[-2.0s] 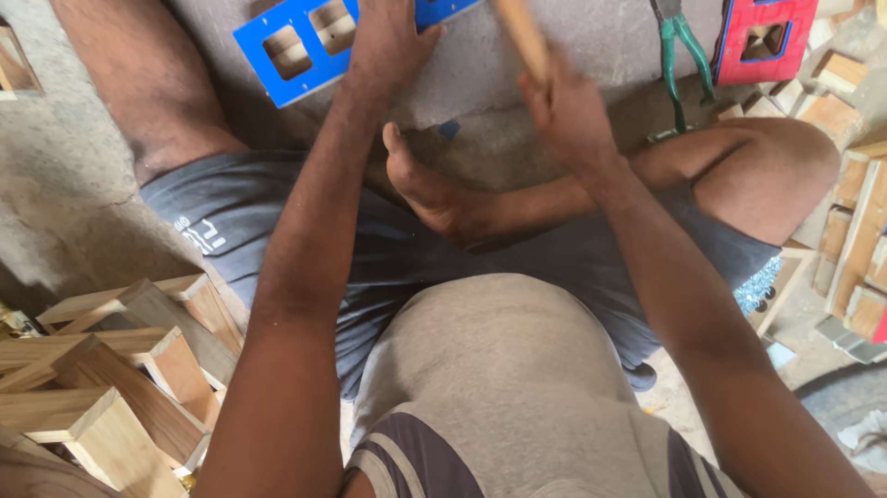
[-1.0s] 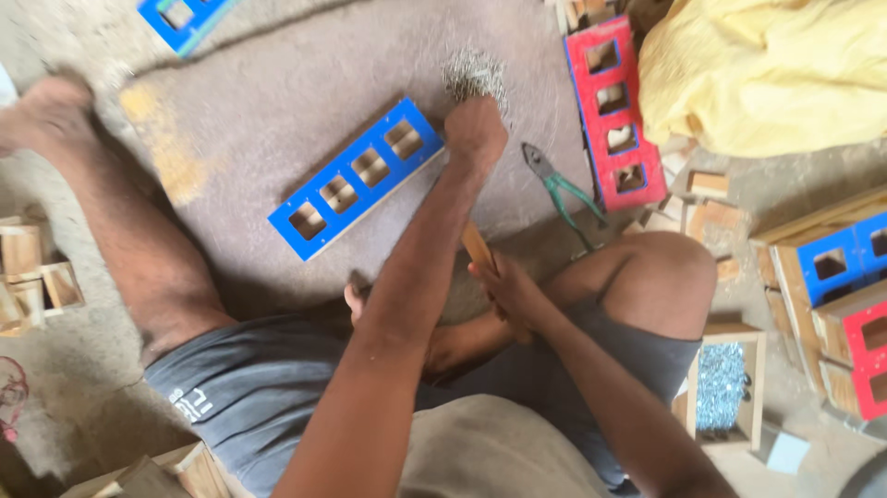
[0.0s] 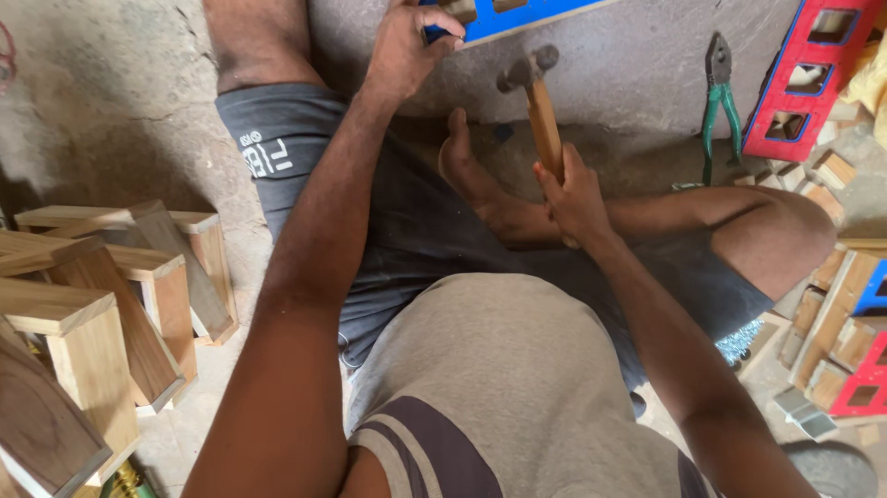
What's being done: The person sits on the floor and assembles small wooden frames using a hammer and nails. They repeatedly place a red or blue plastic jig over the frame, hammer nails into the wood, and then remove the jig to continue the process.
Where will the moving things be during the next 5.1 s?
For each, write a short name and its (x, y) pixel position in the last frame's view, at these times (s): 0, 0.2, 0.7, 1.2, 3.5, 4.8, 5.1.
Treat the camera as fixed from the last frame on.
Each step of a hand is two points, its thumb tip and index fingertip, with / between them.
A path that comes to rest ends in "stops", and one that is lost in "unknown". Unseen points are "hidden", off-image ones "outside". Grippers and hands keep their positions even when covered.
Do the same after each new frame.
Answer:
hammer with wooden handle: (542, 118) (527, 93) (729, 205) (549, 132) (565, 228) (607, 215) (705, 116)
wooden frame with blue four-hole plate: (516, 12) (493, 18) (487, 24) (517, 19) (884, 350) stops
rectangular wooden frame: hidden hidden hidden hidden outside (483, 89) (479, 95)
left hand: (460, 47)/(459, 36) (456, 42)/(456, 32) (438, 47)/(428, 20) (441, 58)/outside (456, 100)/(450, 70) (536, 141)/(531, 45) (529, 141)/(511, 55)
right hand: (534, 165)/(549, 170) (523, 144)/(536, 132) (575, 185)/(583, 161) (542, 182)/(559, 179) outside (587, 261)/(618, 227) (642, 175)/(698, 133)

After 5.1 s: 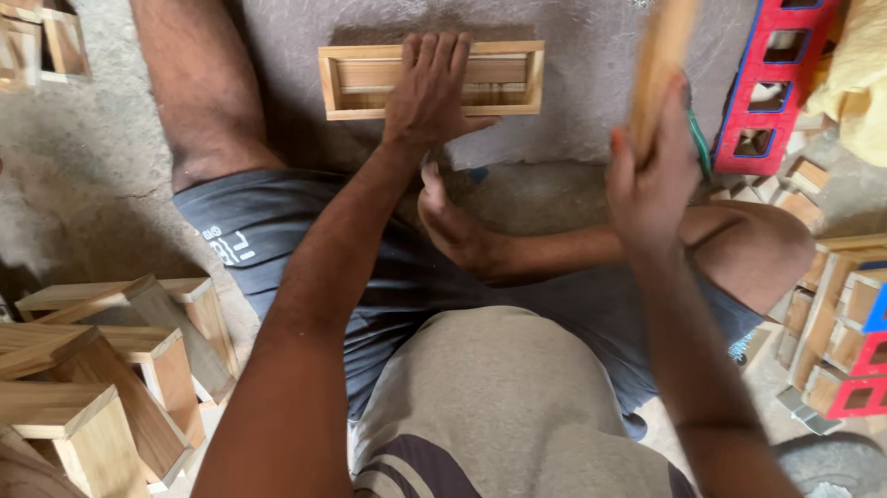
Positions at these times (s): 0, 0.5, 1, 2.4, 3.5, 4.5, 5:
hammer with wooden handle: (663, 62) (569, 147) (594, 105) stops
red four-hole plate: (776, 76) (776, 76) (763, 92) (420, 73) (429, 59) (444, 29) (448, 43)
rectangular wooden frame: (431, 80) (421, 78) (420, 67) (436, 77) (425, 68) (423, 36) (436, 47)
left hand: (491, 123)/(457, 32) (486, 119)/(453, 30) (496, 118)/(466, 26) (355, 108)/(344, 29) (337, 85)/(318, 45) unknown
right hand: (608, 139)/(659, 84) (558, 191)/(579, 160) (728, 128)/(752, 128) (514, 108)/(508, 29) (517, 73)/(532, 52) (521, 81)/(528, 61) (522, 82)/(540, 55)

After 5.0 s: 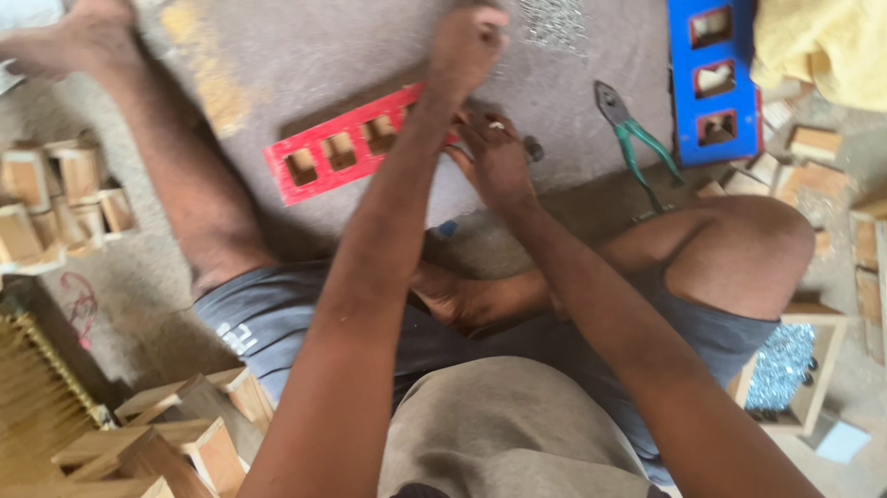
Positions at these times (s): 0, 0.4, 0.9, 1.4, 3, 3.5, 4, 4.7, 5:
hammer with wooden handle: (532, 149) (532, 149) (532, 149) (526, 206) (533, 207) (524, 193) (515, 188) (501, 197) (455, 197)
red four-hole plate: (363, 141) (366, 142) (353, 143) (346, 140) (360, 152) (402, 121) (402, 121) (404, 116) (416, 117)
rectangular wooden frame: (374, 137) (379, 138) (337, 152) (333, 145) (348, 155) (407, 127) (407, 127) (409, 114) (416, 132)
left hand: (500, 29)/(503, 24) (503, 33)/(512, 28) (414, 149)/(411, 138) (420, 147)/(415, 141) (322, 204)/(290, 140) unknown
right hand: (447, 151)/(454, 125) (448, 154)/(452, 125) (442, 154)/(443, 127) (500, 228)/(519, 220) (517, 236)/(530, 245) (515, 224)/(525, 231) (515, 220)/(527, 227) (487, 248)/(501, 239) (445, 256)/(456, 241)

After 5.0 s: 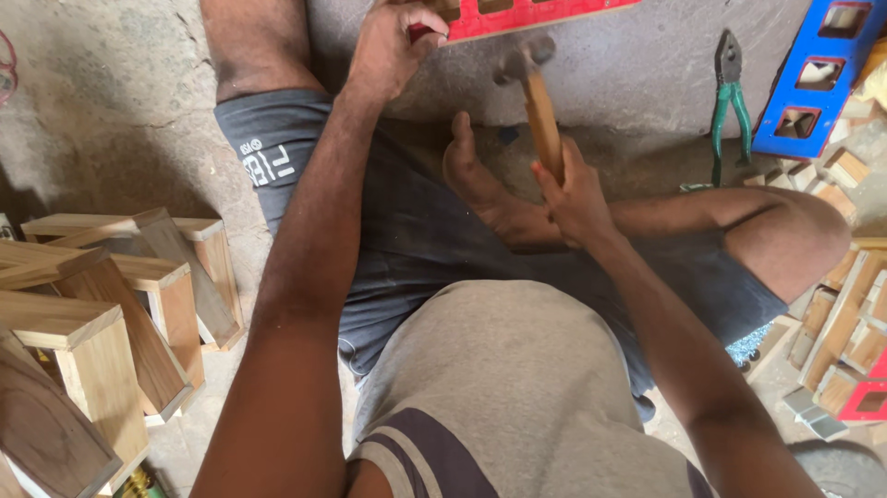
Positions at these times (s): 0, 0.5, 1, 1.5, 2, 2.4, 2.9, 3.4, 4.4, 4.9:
hammer with wooden handle: (541, 113) (504, 83) (683, 150) (581, 129) (553, 206) (553, 206) (516, 175) (535, 113) (557, 144) (560, 142)
red four-hole plate: (524, 11) (530, 16) (452, 38) (535, 7) (492, 22) (469, 27) (433, 40) (389, 34) (469, 43) (469, 43)
rectangular wooden frame: (524, 26) (528, 18) (531, 9) (535, 2) (499, 26) (470, 30) (426, 44) (387, 37) (388, 44) (388, 44)
left hand: (442, 41)/(442, 33) (436, 40)/(438, 34) (432, 46)/(411, 37) (480, 52)/(468, 7) outside (367, 38)/(349, 31) outside outside outside (505, 59)/(510, 50)
right hand: (534, 167)/(544, 156) (500, 129)/(514, 91) (560, 192)/(567, 160) (565, 184)/(572, 185) (573, 88)/(605, 57) (580, 38)/(592, 54) (534, 183)/(561, 141) (556, 117)/(584, 79) (575, 166)/(614, 121) (579, 158)/(573, 145)

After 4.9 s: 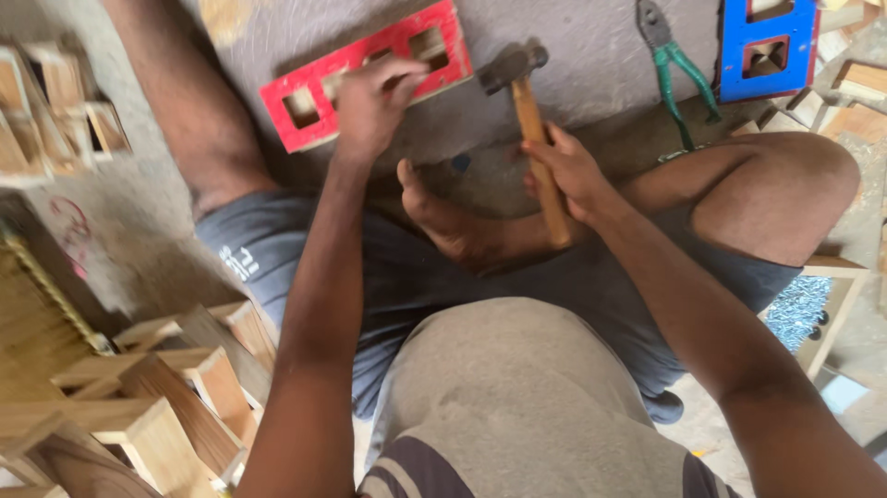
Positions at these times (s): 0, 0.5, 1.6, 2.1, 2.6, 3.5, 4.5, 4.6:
hammer with wooden handle: (532, 127) (522, 111) (567, 88) (547, 144) (540, 124) (503, 147) (448, 106) (488, 123)
red four-hole plate: (363, 69) (349, 73) (355, 67) (439, 28) (439, 28) (420, 51) (416, 53) (401, 62)
rectangular wooden frame: (337, 87) (350, 75) (347, 68) (455, 20) (455, 20) (440, 62) (455, 50) (415, 50)
left hand: (417, 77)/(417, 67) (442, 65)/(437, 58) (441, 71)/(421, 18) unknown
right hand: (529, 144)/(527, 131) (514, 153)/(532, 149) (547, 137)/(558, 126) (541, 167)/(552, 176) (541, 159)/(552, 166) (496, 190)/(512, 189) (463, 161)/(471, 134) (474, 176)/(483, 161)

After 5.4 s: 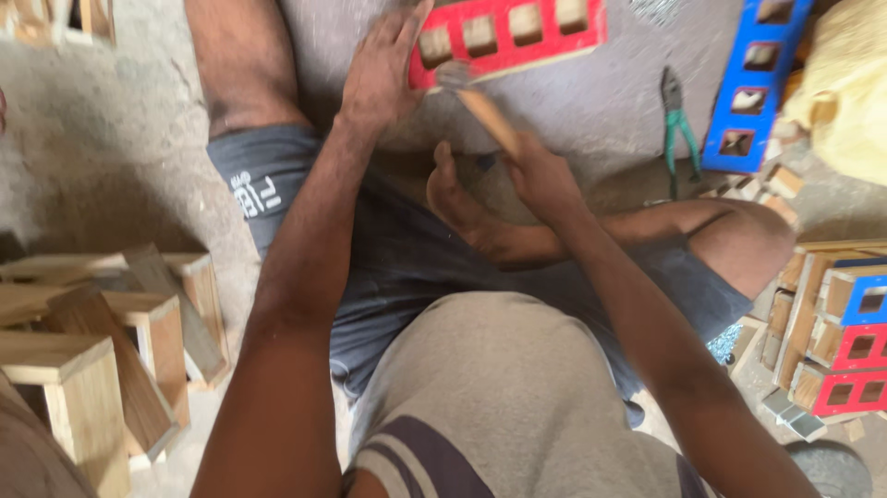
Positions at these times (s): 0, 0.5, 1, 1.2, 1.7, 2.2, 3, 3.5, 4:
hammer with wooden handle: (488, 118) (541, 179) (557, 227) stops
red four-hole plate: (504, 33) (495, 15) (590, 130) outside outside (840, 404) (843, 387) stops
rectangular wooden frame: (513, 58) (505, 20) (554, 146) (836, 95) outside hidden hidden hidden hidden
rectangular wooden frame: hidden hidden outside outside outside outside outside outside (507, 20)
left hand: (420, 89)/(420, 6) (472, 73)/outside (539, 173)/(601, 115) (542, 83)/(543, 10) (453, 120)/(462, 84) (450, 179)/(454, 141) (357, 57)/(343, 16) (352, 58)/(340, 32) outside
right hand: (507, 159)/(520, 143) (525, 200)/(545, 178) (558, 176)/(592, 121) (836, 182)/outside outside outside (609, 118)/(615, 107) unknown

